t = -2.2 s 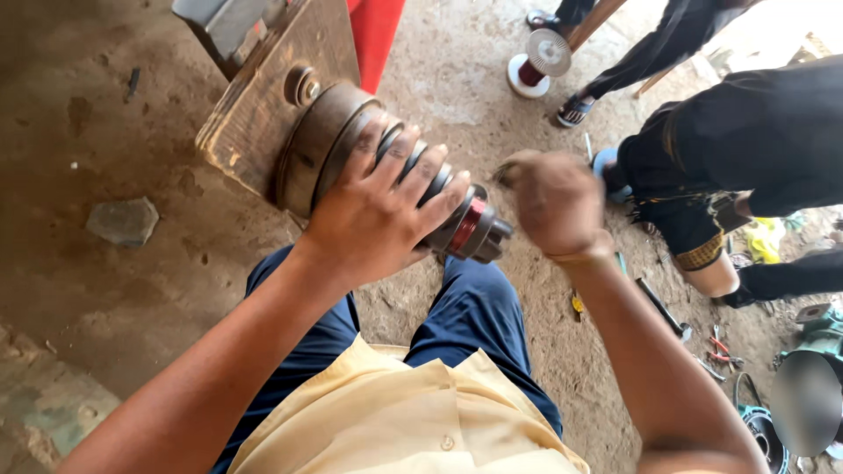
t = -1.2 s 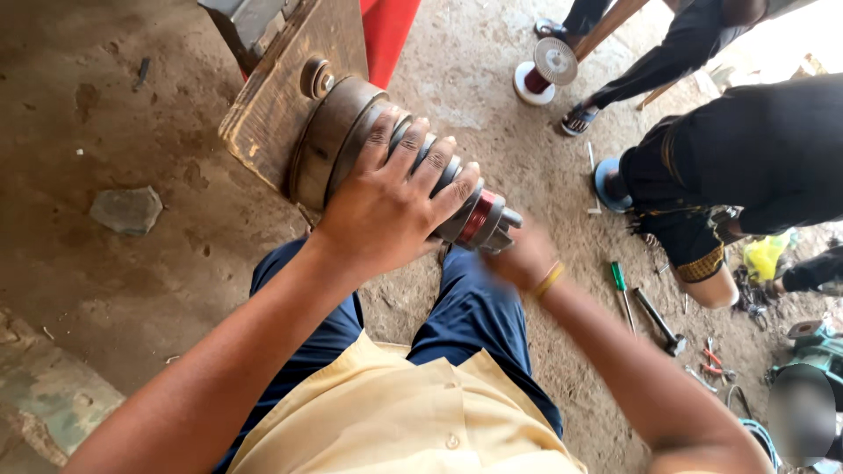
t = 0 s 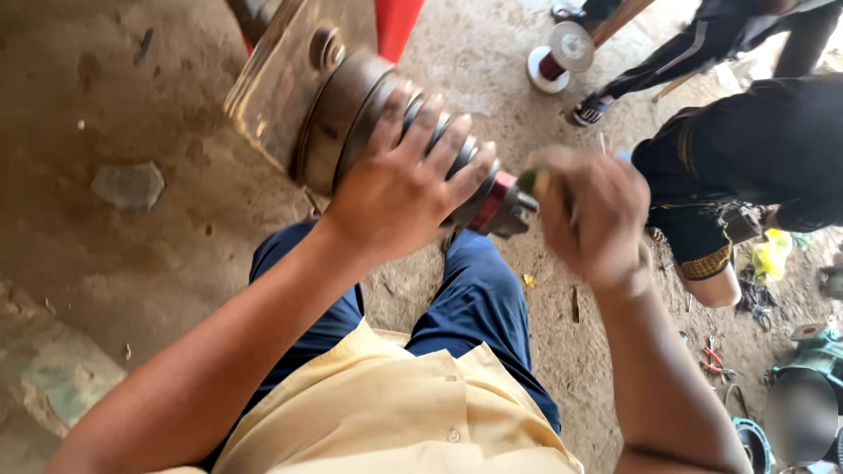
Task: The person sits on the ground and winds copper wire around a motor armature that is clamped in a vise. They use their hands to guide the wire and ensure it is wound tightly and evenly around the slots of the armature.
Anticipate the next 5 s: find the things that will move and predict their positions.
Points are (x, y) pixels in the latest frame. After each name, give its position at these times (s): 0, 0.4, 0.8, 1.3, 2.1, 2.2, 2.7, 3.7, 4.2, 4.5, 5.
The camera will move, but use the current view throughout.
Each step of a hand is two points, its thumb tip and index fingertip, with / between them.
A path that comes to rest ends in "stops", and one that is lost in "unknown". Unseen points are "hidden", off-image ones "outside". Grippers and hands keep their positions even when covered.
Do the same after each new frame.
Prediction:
small dark wire-guiding pad: (529, 180) (465, 263) (445, 271) (477, 243) (416, 304) (467, 250) (490, 227) (492, 239) (511, 224) (424, 315) (420, 313)
left hand: (452, 196)/(487, 148) (458, 181)/(492, 141) (460, 180)/(490, 142) (457, 181)/(490, 142) (448, 191)/(485, 137) (451, 192)/(485, 143) (452, 189)/(484, 149) (460, 195)/(489, 156) (454, 206)/(486, 159) (444, 214)/(481, 154) (442, 211)/(477, 150)
right hand: (508, 211)/(509, 202) (474, 272)/(474, 268) (480, 261)/(482, 264) (501, 249)/(500, 248) (443, 296)/(446, 296) (495, 263)/(493, 261) (501, 244)/(502, 243) (504, 254)/(511, 255) (513, 229)/(525, 226) (441, 313)/(435, 302) (447, 309)/(443, 301)

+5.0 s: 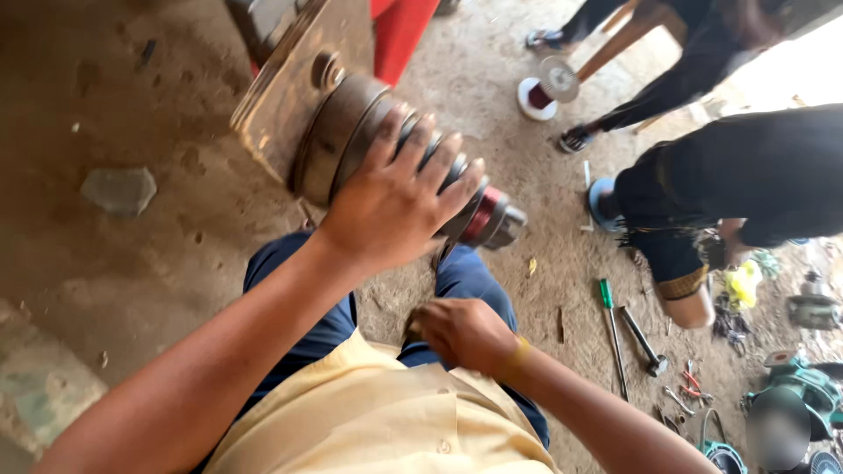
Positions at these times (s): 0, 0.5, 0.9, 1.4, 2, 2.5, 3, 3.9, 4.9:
small dark wire-guiding pad: (415, 323) (423, 305) (459, 264) (434, 289) (432, 320) (467, 293) (499, 252) (471, 301) (505, 208)
copper winding wire: (482, 216) (481, 218) (477, 224) (478, 220) (486, 222) (484, 237) (475, 238) (480, 242) (469, 243)
left hand: (440, 223)/(476, 165) (439, 228)/(473, 171) (438, 244)/(476, 178) (438, 239)/(475, 173) (446, 218)/(476, 176) (445, 238)/(478, 184) (444, 248)/(484, 185) (442, 258)/(488, 193) (434, 258)/(487, 191)
right hand: (442, 320)/(438, 312) (447, 306)/(445, 298) (466, 267)/(470, 257) (447, 286)/(440, 280) (460, 313)/(461, 304) (484, 292)/(480, 284) (504, 273)/(502, 265) (485, 300)/(489, 298) (517, 212)/(516, 202)

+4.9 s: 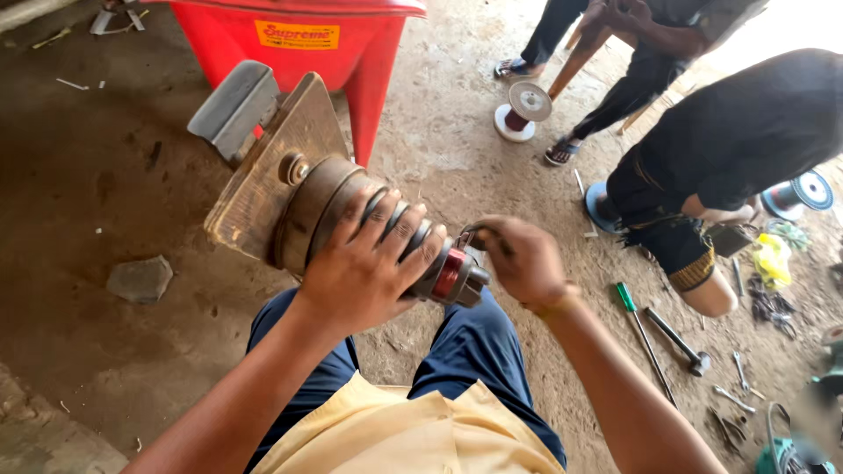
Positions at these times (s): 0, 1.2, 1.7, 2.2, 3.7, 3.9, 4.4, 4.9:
small dark wire-guiding pad: (477, 237) (470, 292) (508, 231) (491, 229) hidden (441, 334) (473, 291) (498, 245)
copper winding wire: (449, 274) (465, 254) (476, 249) (466, 261) (461, 262) (460, 261) (464, 260) (466, 267)
left hand: (412, 293)/(443, 227) (427, 271)/(440, 219) (424, 275)/(442, 220) (421, 274)/(437, 234) (414, 268)/(433, 220) (420, 265)/(434, 218) (424, 269)/(441, 218) (426, 262)/(447, 222)
right hand: (488, 239)/(486, 231) (474, 289)/(478, 268) (506, 247)/(501, 234) (493, 253)/(483, 241) (451, 284)/(444, 279) (459, 337)/(453, 327) (474, 304)/(471, 298) (508, 268)/(501, 265)

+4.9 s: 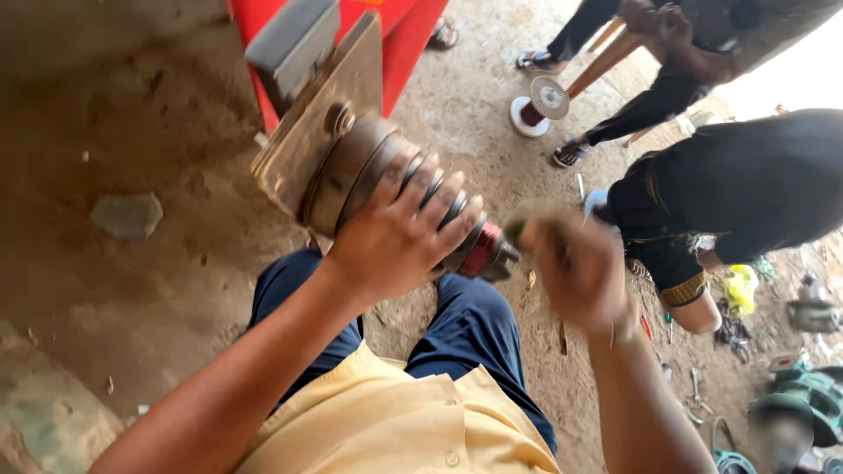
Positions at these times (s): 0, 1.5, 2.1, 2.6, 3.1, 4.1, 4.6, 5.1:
small dark wire-guiding pad: (515, 230) hidden (431, 304) (442, 286) (453, 284) (423, 317) (415, 339) (422, 335)
left hand: (445, 241)/(472, 201) (443, 266)/(485, 199) (441, 259)/(481, 197) (439, 260)/(481, 198) (439, 265)/(483, 199) (442, 258)/(479, 196) stops
right hand: (522, 255)/(516, 251) (491, 243)/(490, 240) (441, 302)/(443, 297) (449, 289)/(445, 280) (455, 284)/(452, 279) (438, 317)/(436, 308) (441, 331)/(436, 318) (445, 336)/(442, 324)

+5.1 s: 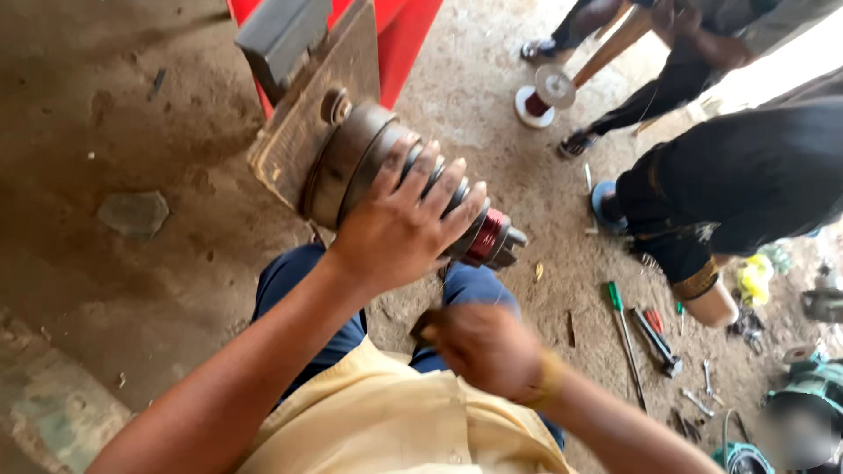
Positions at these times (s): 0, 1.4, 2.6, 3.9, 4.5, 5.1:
small dark wire-guiding pad: (425, 328) (418, 334) (514, 206) (432, 322) (436, 312) hidden
copper winding wire: (489, 236) (486, 239) (483, 243) (480, 241) (477, 244) (448, 241)
left hand: (447, 247)/(477, 189) (447, 240)/(475, 188) (447, 257)/(491, 192) (440, 257)/(483, 189) (440, 262)/(484, 194) (430, 260)/(501, 200)
right hand: (449, 329)/(446, 317) (441, 320)/(439, 314) (518, 229)/(512, 222) (452, 323)/(448, 315) (446, 318)/(441, 310) (470, 247)/(464, 234)

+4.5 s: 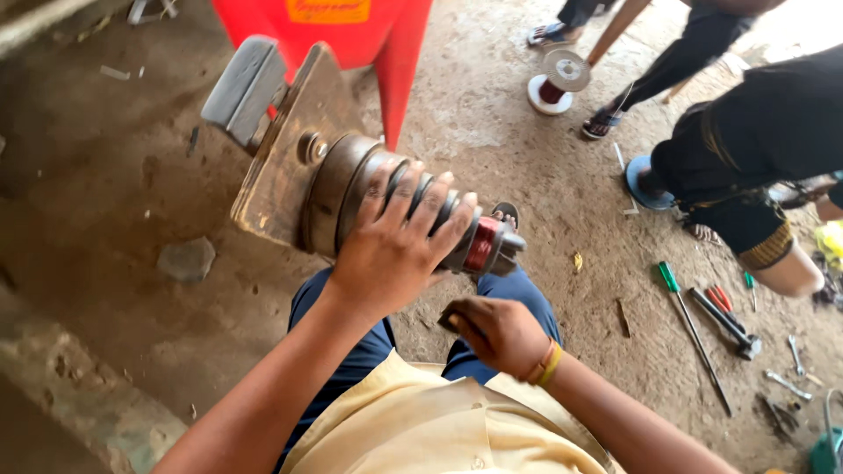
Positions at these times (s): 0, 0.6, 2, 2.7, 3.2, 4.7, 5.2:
small dark wire-guiding pad: (450, 319) hidden (445, 268) (449, 271) (449, 274) (448, 273) (446, 290)
copper winding wire: (482, 245) (457, 245) (441, 236) (441, 239) (433, 238) (445, 236) (473, 224)
left hand: (442, 270)/(470, 198) (431, 270)/(487, 202) (438, 260)/(490, 205) (439, 254)/(487, 206) (422, 261)/(473, 213) (434, 261)/(460, 183) (433, 249)/(454, 176)
right hand: (461, 323)/(455, 316) (479, 248)/(472, 235) (452, 264)/(443, 257) (455, 267)/(446, 256) (454, 269)/(445, 257) (455, 270)/(445, 267) (453, 290)/(451, 283)

